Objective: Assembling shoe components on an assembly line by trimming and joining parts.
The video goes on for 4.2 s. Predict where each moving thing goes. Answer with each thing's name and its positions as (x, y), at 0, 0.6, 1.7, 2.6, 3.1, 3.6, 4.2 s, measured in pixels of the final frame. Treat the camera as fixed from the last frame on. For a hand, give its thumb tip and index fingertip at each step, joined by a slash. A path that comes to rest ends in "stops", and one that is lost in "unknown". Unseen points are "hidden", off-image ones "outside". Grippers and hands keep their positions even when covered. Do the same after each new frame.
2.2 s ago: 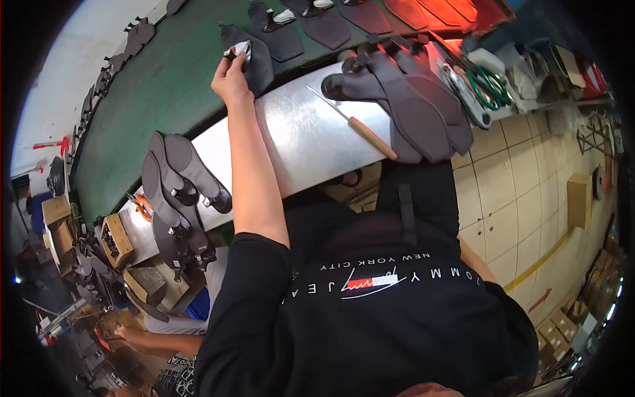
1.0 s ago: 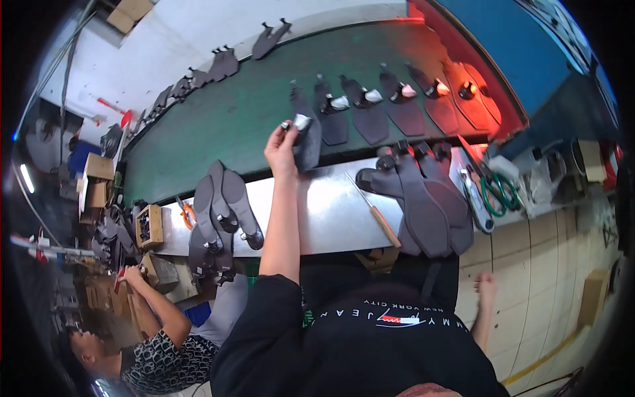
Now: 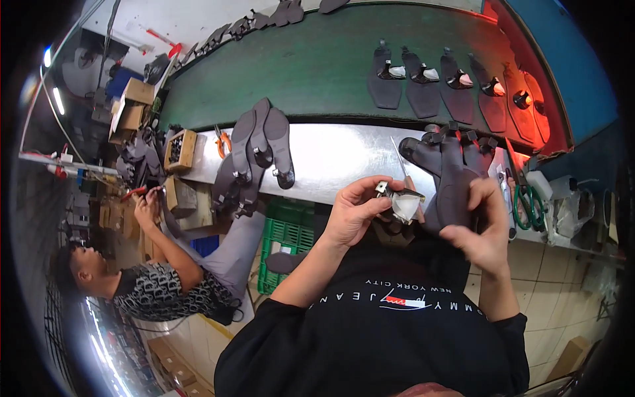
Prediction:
black shoe sole: (451, 189) (399, 208) (404, 216) (405, 212) (410, 212) (406, 206) (395, 219)
glossy black shoe heel: (401, 201) (370, 192) (381, 202) (384, 203) (388, 198) (380, 196) (374, 217)
left hand: (386, 203)/(391, 183) (363, 205)/(365, 181) (364, 215)/(379, 194) (372, 207)/(388, 183) (382, 202)/(395, 181) (374, 189)/(384, 163) (379, 213)/(390, 208)
right hand: (446, 231)/(473, 201) (405, 227)/(404, 194) (405, 229)/(402, 196) (402, 223)/(399, 211) (398, 230)/(403, 213) (400, 225)/(403, 213) (399, 224)/(409, 219)

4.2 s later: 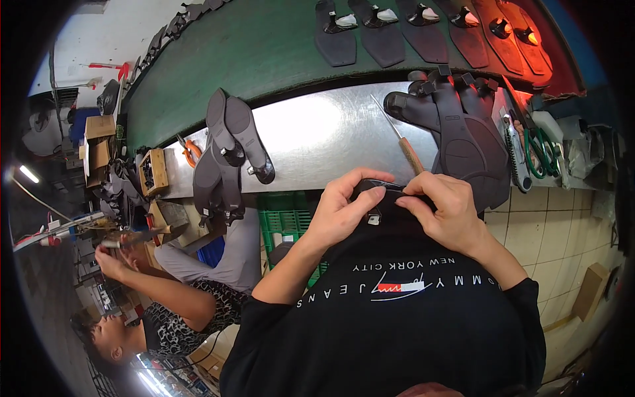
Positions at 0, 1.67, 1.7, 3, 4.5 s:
black shoe sole: (399, 197) (385, 100) (385, 102) (417, 126) (315, 104)
glossy black shoe heel: (373, 198) (346, 184) (346, 186) (322, 178) (359, 163)
wooden-handled awl: (402, 140) (379, 167) (378, 168) (354, 221) (372, 193)
left hand: (379, 192)/(390, 183) (333, 146)/(346, 149) (333, 146)/(346, 149) (270, 143)/(324, 160) (305, 134)/(351, 109)
right hand: (405, 201)/(416, 195) (386, 177)/(373, 149) (387, 175)/(374, 152) (375, 213)/(367, 210) (382, 193)/(369, 149)

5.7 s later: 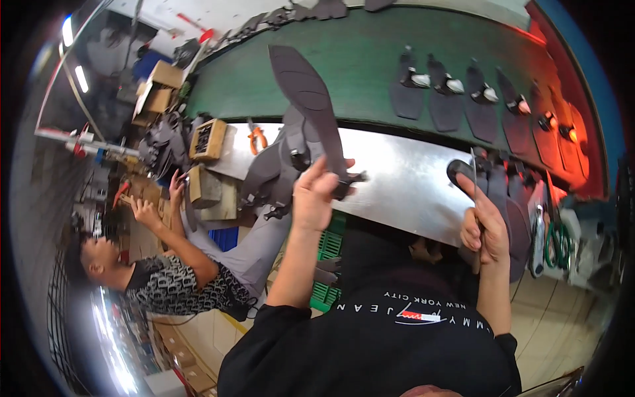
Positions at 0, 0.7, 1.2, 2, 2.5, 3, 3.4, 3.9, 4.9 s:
black shoe sole: (313, 109) (285, 140) (285, 140) (285, 140) (285, 140) hidden hidden hidden hidden
glossy black shoe heel: (344, 183) (280, 183) (280, 183) (280, 183) hidden hidden hidden hidden hidden
black shoe sole: (407, 90) (407, 90) (409, 92) (508, 214) (463, 221) (459, 220) (458, 221) (457, 231) (452, 230)
glossy black shoe heel: (415, 79) (415, 79) (416, 82) (448, 200) (440, 202) (438, 202) (439, 201) (442, 214) (434, 216)
wooden-handled awl: (475, 189) (452, 191) (447, 192) (461, 194) stops
left hand: (336, 176)/(336, 149) (405, 79)/(394, 63) (409, 86)/(401, 76) (426, 202)/(433, 185) (421, 213)/(429, 190) (422, 217)/(430, 194) (421, 218)/(430, 194) (413, 225)/(432, 207) (421, 226)/(437, 201)
right hand: (477, 201)/(459, 181) (453, 197)/(452, 177) (446, 208)/(445, 187) (509, 209)/(509, 184) (457, 247)/(467, 208) (455, 245)/(462, 211) (455, 241)/(460, 209) (450, 245)/(457, 213) (442, 247)/(443, 231)

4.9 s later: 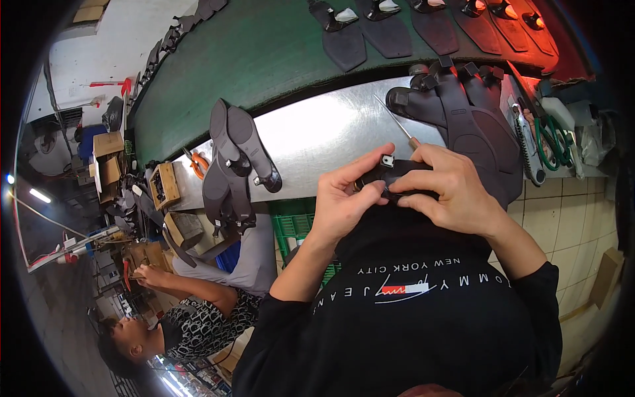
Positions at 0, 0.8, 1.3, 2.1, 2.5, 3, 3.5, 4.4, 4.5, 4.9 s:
black shoe sole: (412, 181) (411, 186) (403, 190) (399, 202) (376, 211) (344, 121) (395, 113) (426, 148) (430, 156) (419, 174)
glossy black shoe heel: (380, 175) (376, 180) (372, 193) (373, 207) (333, 219) (324, 185) (355, 193) (361, 200) (357, 204) (346, 216)
wooden-handled awl: (407, 135) (407, 135) (407, 135) (407, 135) (407, 135) (408, 131) (379, 194) (392, 200) (396, 201) (376, 214)
left hand: (378, 185)/(385, 150) (368, 179)/(381, 150) (367, 170)/(382, 161) (383, 192)/(389, 190) (330, 200)/(331, 192) (310, 169)/(322, 161) (344, 155)/(356, 159) (305, 174)/(363, 182) (298, 176)/(359, 185) (275, 189)/(347, 192)
right hand: (412, 199)/(404, 183) (409, 209)/(408, 196) (409, 194)/(419, 186) (404, 202)/(413, 194) (395, 175)/(395, 168) (415, 143)/(406, 122) (388, 199)/(380, 160) (394, 206)/(383, 177) (398, 202)/(381, 183) (391, 219)/(387, 214)

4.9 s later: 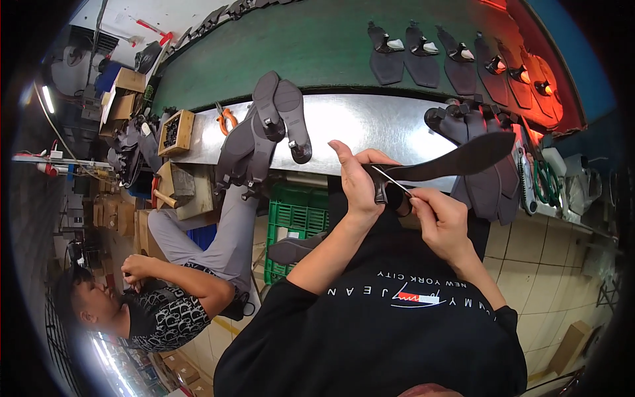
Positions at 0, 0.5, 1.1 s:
black shoe sole: (451, 162) (444, 93) (441, 97)
glossy black shoe heel: (381, 186) (401, 160) (408, 162)
wooden-handled awl: (407, 192) (412, 181) (412, 172)
left hand: (326, 142)/(386, 167) (373, 113)/(410, 135) (392, 116)/(412, 134)
right hand: (417, 200)/(415, 195) (425, 192)/(427, 187) (418, 185)/(420, 186)

